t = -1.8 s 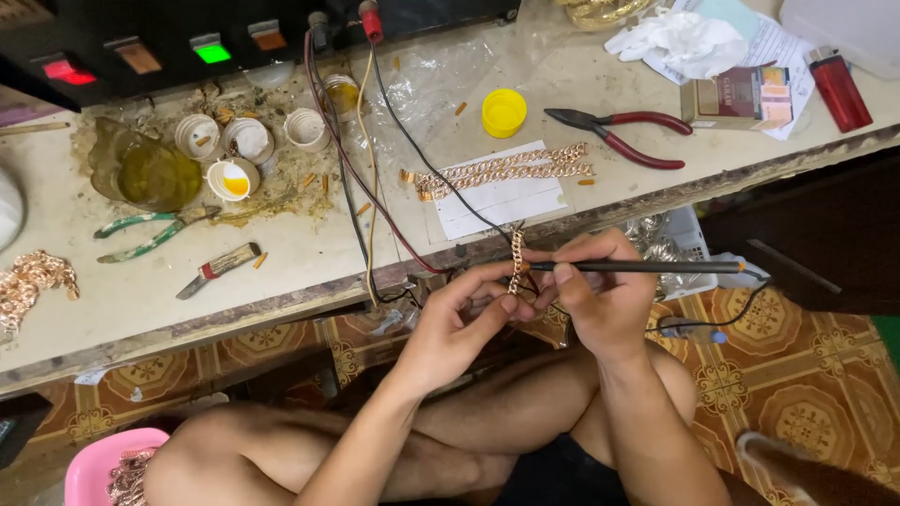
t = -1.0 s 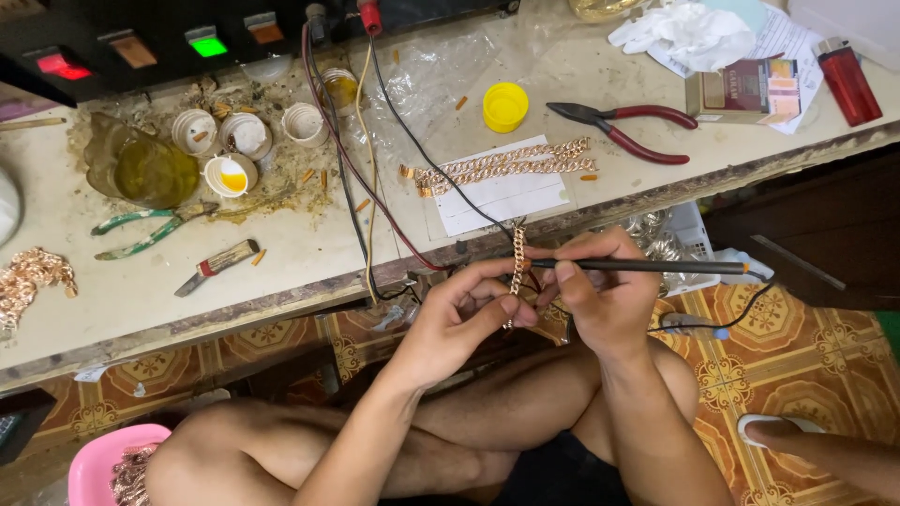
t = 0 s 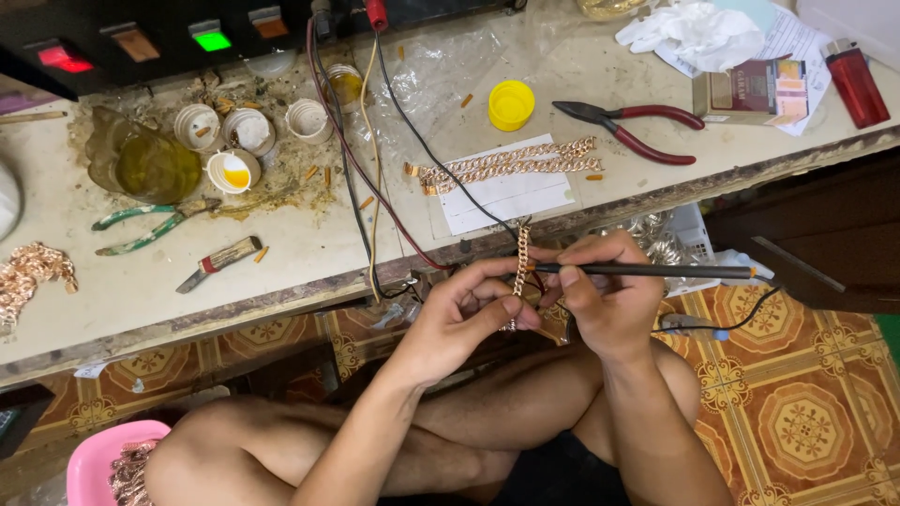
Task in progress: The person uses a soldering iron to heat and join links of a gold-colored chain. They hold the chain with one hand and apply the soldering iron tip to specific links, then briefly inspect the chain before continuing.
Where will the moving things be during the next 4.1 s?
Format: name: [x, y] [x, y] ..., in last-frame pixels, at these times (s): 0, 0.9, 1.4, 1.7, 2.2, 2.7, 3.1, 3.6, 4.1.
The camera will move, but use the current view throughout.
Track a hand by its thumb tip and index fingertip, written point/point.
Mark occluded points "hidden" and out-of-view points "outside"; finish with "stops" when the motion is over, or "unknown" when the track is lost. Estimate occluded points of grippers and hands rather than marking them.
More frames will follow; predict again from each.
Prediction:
black pen-shaped soldering iron: [644, 270] [643, 271] [638, 276] [637, 277] [638, 303] stops
right hand: [563, 266]/[566, 260] [561, 263]/[565, 257] [557, 268]/[559, 261] [556, 268]/[559, 261] [547, 277]/[555, 275] stops

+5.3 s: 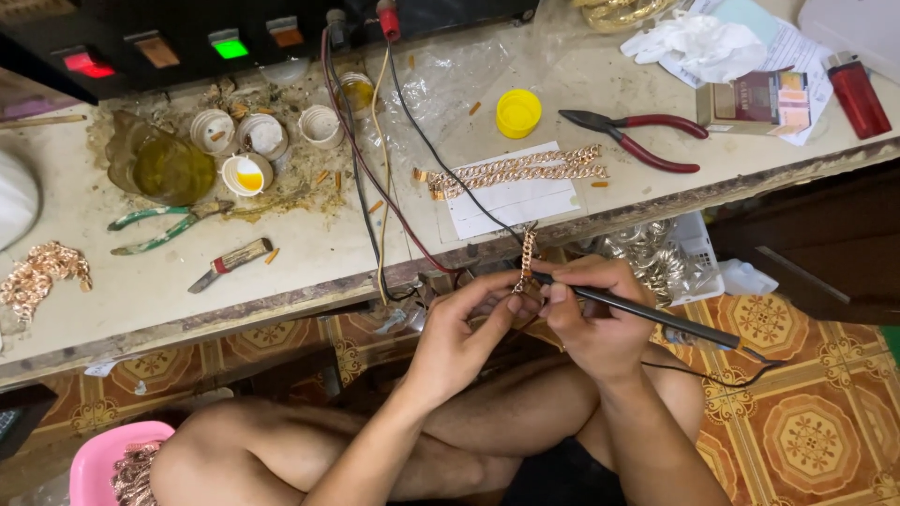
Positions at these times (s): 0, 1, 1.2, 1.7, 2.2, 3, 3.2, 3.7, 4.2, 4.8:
black pen-shaped soldering iron: [638, 309] [638, 309] [636, 308] [639, 310] [447, 145] [259, 151] [335, 147] [679, 240] [656, 245] [647, 242]
gold link chain: [525, 273] [524, 272] [524, 270] [524, 271] [509, 287] [519, 284] [521, 283] [528, 280] [528, 282] [541, 280]
left hand: [517, 303]/[530, 272] [515, 303]/[528, 273] [515, 302]/[528, 272] [518, 305]/[530, 275] [509, 305]/[517, 267] [501, 292]/[505, 257] [508, 309]/[516, 270] [526, 310]/[532, 258] [527, 308]/[530, 254] [541, 310]/[538, 247]
right hand: [555, 279]/[560, 276] [553, 280]/[560, 277] [550, 281]/[556, 278] [554, 281]/[558, 278] [394, 137]/[390, 135] [221, 177]/[227, 170] [262, 155]/[261, 150] [593, 229]/[597, 214] [583, 225]/[586, 210] [577, 220]/[578, 203]

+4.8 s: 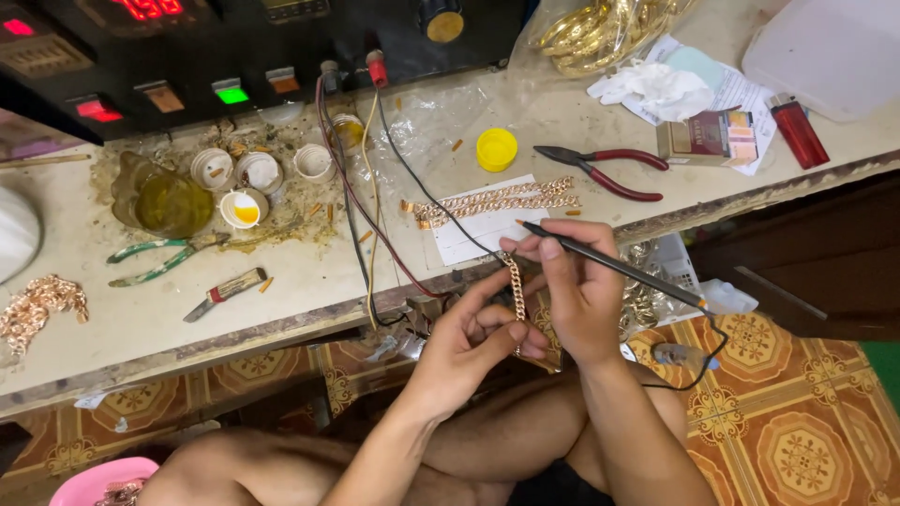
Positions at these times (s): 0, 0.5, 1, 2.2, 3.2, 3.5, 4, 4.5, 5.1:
left hand: [520, 329]/[517, 270] [519, 330]/[513, 272] [503, 333]/[509, 283] [505, 322]/[516, 281] stops
right hand: [549, 245]/[550, 229] [565, 236]/[565, 220] [550, 280]/[549, 273] [540, 278]/[544, 275] stops

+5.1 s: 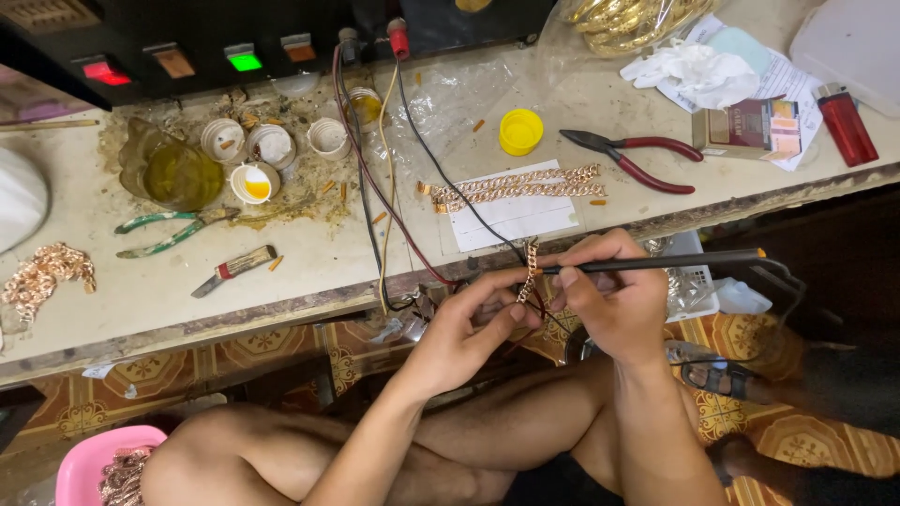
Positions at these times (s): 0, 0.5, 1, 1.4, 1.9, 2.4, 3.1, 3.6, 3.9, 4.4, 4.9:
black pen-shaped soldering iron: [651, 261] [659, 281] [659, 280] [659, 279] [654, 281] stops

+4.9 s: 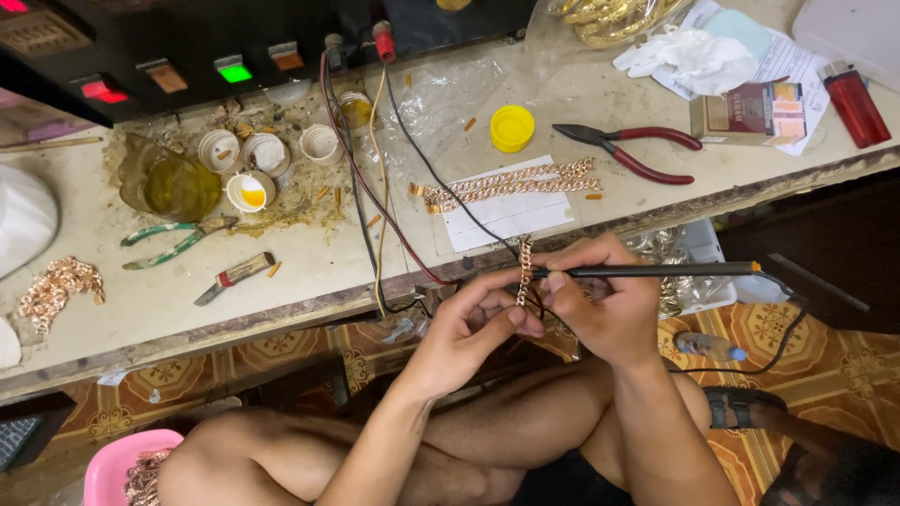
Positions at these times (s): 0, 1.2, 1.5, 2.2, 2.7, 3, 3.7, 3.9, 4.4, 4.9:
black pen-shaped soldering iron: [647, 270] [649, 251] [647, 253] [647, 254] [647, 251] [648, 252] [645, 253] [645, 254] [647, 251] [642, 256]
right hand: [553, 273]/[558, 268] [563, 255]/[570, 254] [556, 257]/[560, 252] [558, 257]/[564, 251] [557, 256]/[561, 249] [553, 258]/[561, 252] [554, 255]/[559, 250] [553, 255]/[558, 250] [557, 255]/[562, 251] [551, 260]/[557, 254]

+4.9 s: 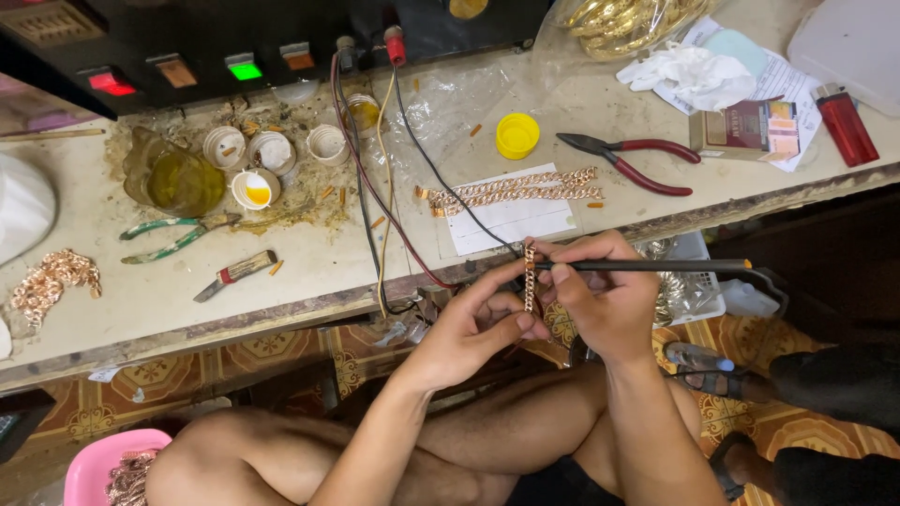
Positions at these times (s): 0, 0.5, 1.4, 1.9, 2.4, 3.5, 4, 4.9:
right hand: [554, 265]/[559, 260] [554, 266]/[558, 262] [555, 265]/[560, 260] [555, 265]/[561, 262] [556, 266]/[563, 263] [567, 252]/[570, 250] [556, 255]/[564, 254] [554, 255]/[559, 255]

